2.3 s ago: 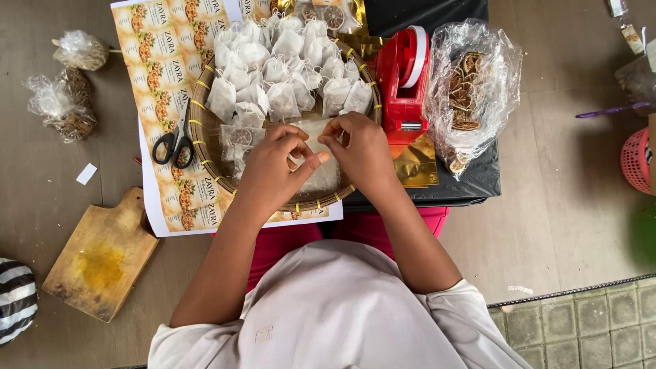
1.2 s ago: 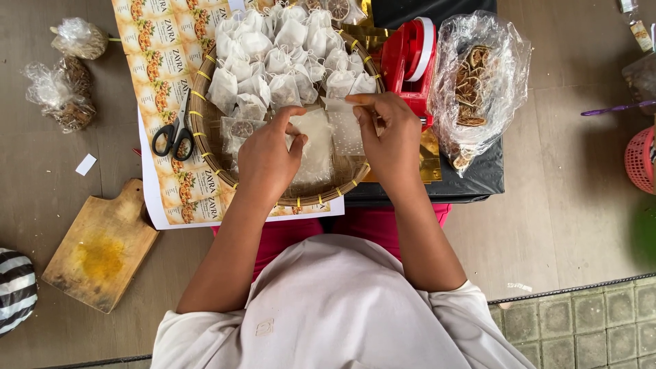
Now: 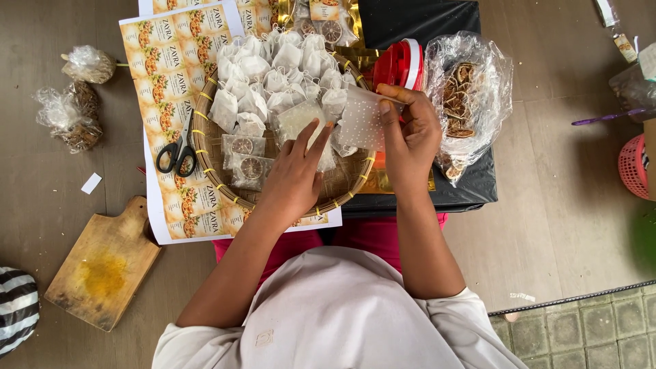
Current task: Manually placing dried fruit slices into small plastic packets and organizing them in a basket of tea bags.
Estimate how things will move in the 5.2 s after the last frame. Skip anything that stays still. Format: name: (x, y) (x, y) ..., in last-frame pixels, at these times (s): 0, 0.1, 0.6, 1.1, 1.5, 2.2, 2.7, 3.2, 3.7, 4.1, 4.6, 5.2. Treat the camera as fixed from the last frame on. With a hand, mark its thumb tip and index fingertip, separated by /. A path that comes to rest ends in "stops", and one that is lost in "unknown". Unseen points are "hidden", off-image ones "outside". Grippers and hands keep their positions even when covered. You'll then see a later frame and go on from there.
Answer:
small translucent dotted plastic packet: (363, 120) (360, 120) (348, 127) (312, 125) (308, 131) (309, 120) (310, 122) (291, 114) (294, 126) (307, 128) (292, 136) (287, 144)
left hand: (315, 178)/(328, 126) (316, 176)/(328, 126) (315, 164)/(324, 129) (309, 126)/(313, 121) (310, 130)/(310, 127) (298, 134)/(298, 156) (303, 128)/(298, 130) (275, 120)/(277, 119) (280, 125)/(282, 124) (299, 132)/(301, 129) (279, 137)/(280, 137) (310, 175)/(311, 174)
right hand: (387, 105)/(382, 93) (383, 106)/(377, 93) (362, 110)/(359, 96) (321, 122)/(323, 109) (322, 132)/(321, 123) (317, 136)/(320, 129) (311, 139)/(316, 133) (347, 108)/(341, 93) (337, 151)/(340, 133) (339, 156)/(338, 124) (335, 134)/(330, 113) (222, 104)/(234, 92)

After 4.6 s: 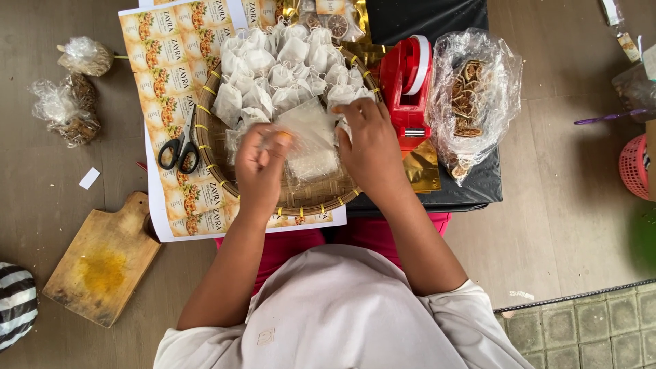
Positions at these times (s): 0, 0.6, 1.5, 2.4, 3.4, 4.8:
small translucent dotted plastic packet: (299, 133) (293, 141) (284, 152) (301, 133) (318, 138) (306, 123)
white tea bag: hidden hidden (267, 58) (327, 113) (323, 127) (301, 130)
left hand: (286, 134)/(287, 134) (316, 173)/(316, 171) (296, 148)/(299, 146) (291, 129)/(294, 131) (318, 143)/(306, 115) (304, 143)/(287, 107)
right hand: (342, 131)/(337, 110) (226, 99)/(238, 87) (278, 51)/(294, 50) (342, 110)/(356, 101) (328, 121)/(342, 103) (308, 130)/(314, 129)

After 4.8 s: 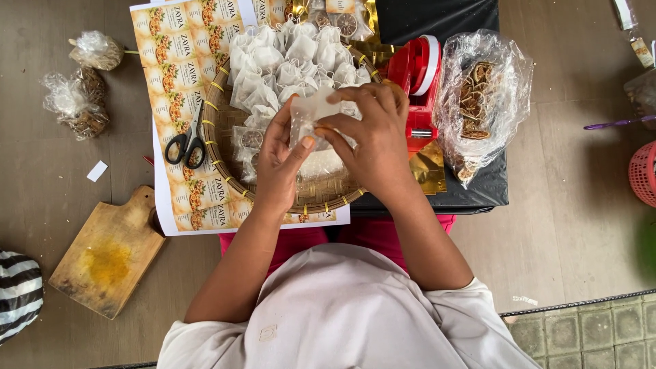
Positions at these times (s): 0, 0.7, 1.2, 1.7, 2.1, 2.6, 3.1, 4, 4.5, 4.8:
small translucent dotted plastic packet: (314, 121) (312, 133) (310, 126) (311, 125) (312, 123) (310, 128) (308, 125) (318, 144) stops
white tea bag: (309, 127) (309, 140) (310, 138) (311, 139) (313, 137) (310, 138) (310, 135) (322, 147) (318, 151) (320, 152)
dried citrus slice: hidden hidden hidden hidden hidden hidden hidden (351, 119) (332, 126) (326, 134)
left hand: (311, 141)/(295, 104) (318, 138)/(318, 125) (303, 134)/(308, 123) (306, 133)/(311, 128) (315, 132)/(315, 125) (310, 138)/(310, 123) (311, 139)/(311, 124) (324, 142)/(319, 131) (321, 143)/(323, 132) (314, 141)/(318, 129)
right hand: (315, 128)/(321, 127) (318, 139)/(320, 130) (317, 137)/(325, 130) (313, 139)/(323, 130) (324, 127)/(326, 126) (504, 81)/(501, 60) (487, 106)/(477, 95) (360, 119)/(365, 106) (343, 118)/(342, 110) (331, 129)/(332, 122)

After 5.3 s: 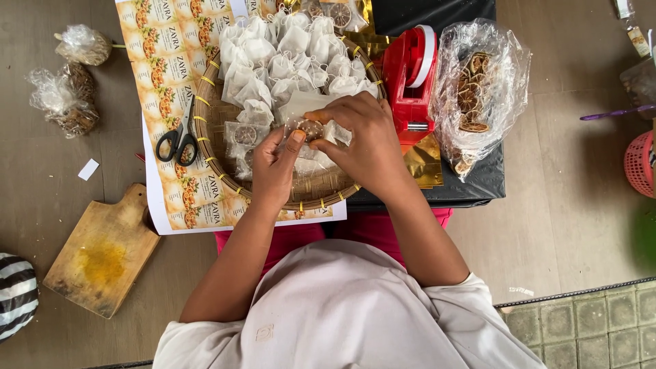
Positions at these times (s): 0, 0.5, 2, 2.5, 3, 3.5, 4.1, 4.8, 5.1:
small translucent dotted plastic packet: (309, 133) (311, 127) (311, 141) (310, 144) (312, 139) (315, 141) stops
white tea bag: (309, 141) (313, 135) hidden hidden (315, 151) stops
dried citrus slice: (311, 131) (317, 125) (313, 144) (309, 145) (312, 144) (314, 143) (318, 142) (315, 142) (321, 144)
left hand: (300, 136)/(306, 122) (314, 144)/(300, 106) (305, 130)/(306, 106) (301, 130)/(305, 104) (301, 130)/(307, 115) (304, 129)/(299, 119) (311, 130)/(308, 125) (302, 130)/(304, 122) (304, 133)/(305, 125)
right hand: (312, 143)/(311, 118) (324, 118)/(323, 114) (315, 127)/(315, 124) (311, 139)/(312, 119) (311, 136)/(317, 115) (320, 134)/(327, 126) (331, 126)/(337, 119) (330, 131)/(333, 122) (339, 130)/(342, 119)

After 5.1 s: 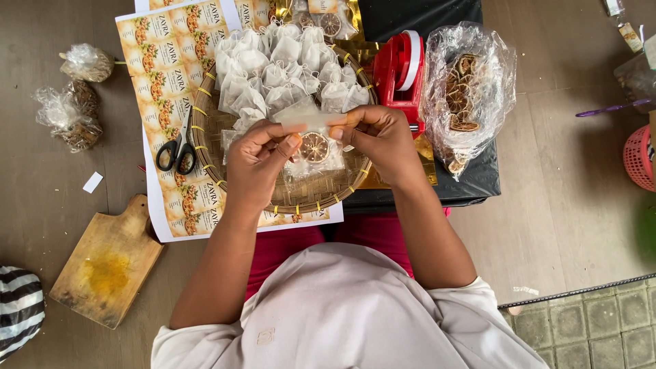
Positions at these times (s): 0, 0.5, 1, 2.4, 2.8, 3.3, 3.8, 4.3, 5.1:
small translucent dotted plastic packet: (313, 146) (318, 154) (321, 160) (310, 122) (301, 123) (305, 121) stops
white tea bag: (314, 155) (318, 161) (321, 165) (310, 124) (302, 125) (306, 123) stops
dried citrus slice: (314, 148) (318, 154) (322, 161) (303, 124) (297, 122) (302, 119) (307, 116) stops
left hand: (297, 138)/(297, 130) (301, 144)/(308, 127) (307, 150)/(317, 153) (283, 114)/(289, 114) (270, 107)/(281, 131) (288, 118)/(294, 137) (299, 111)/(304, 128) (286, 117)/(296, 135) (295, 119)/(297, 116)
right hand: (331, 134)/(334, 123) (343, 135)/(337, 127) (360, 138)/(338, 160) (313, 122)/(316, 113) (320, 113)/(321, 120) (322, 106)/(327, 110) (313, 116)/(317, 109) (329, 110)/(331, 111) (328, 107)/(329, 111)

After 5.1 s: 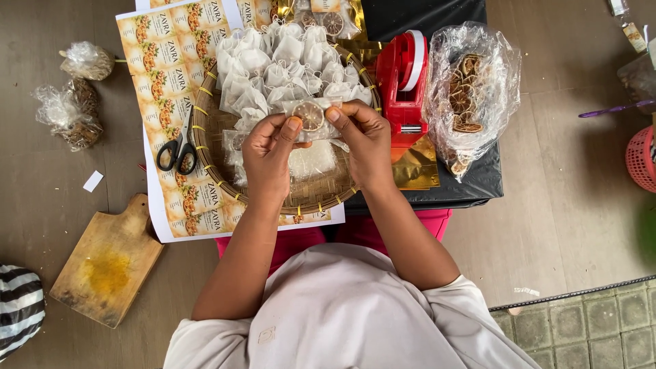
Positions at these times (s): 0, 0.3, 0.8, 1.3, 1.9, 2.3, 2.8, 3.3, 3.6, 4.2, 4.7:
small piece of clear tape: hidden hidden hidden hidden hidden (413, 114) (413, 134) (408, 136) (407, 137) (364, 162) (322, 133)
left hand: (295, 120)/(298, 117) (303, 126)/(296, 115) (294, 126)/(288, 127) (307, 130)/(302, 118) (305, 132)/(299, 121) (305, 133)/(300, 122) (303, 134)/(298, 122) (309, 134)/(303, 124) (307, 134)/(301, 122) (310, 134)/(302, 118) (312, 134)/(302, 118)
right hand: (328, 109)/(330, 112) (320, 114)/(325, 99) (324, 112)/(330, 102) (327, 111)/(331, 104) (424, 107)/(414, 118) (419, 106)/(412, 118) (413, 139)/(416, 143) (404, 139)/(408, 146) (403, 139)/(409, 145) (367, 165)/(364, 155) (325, 133)/(349, 114)

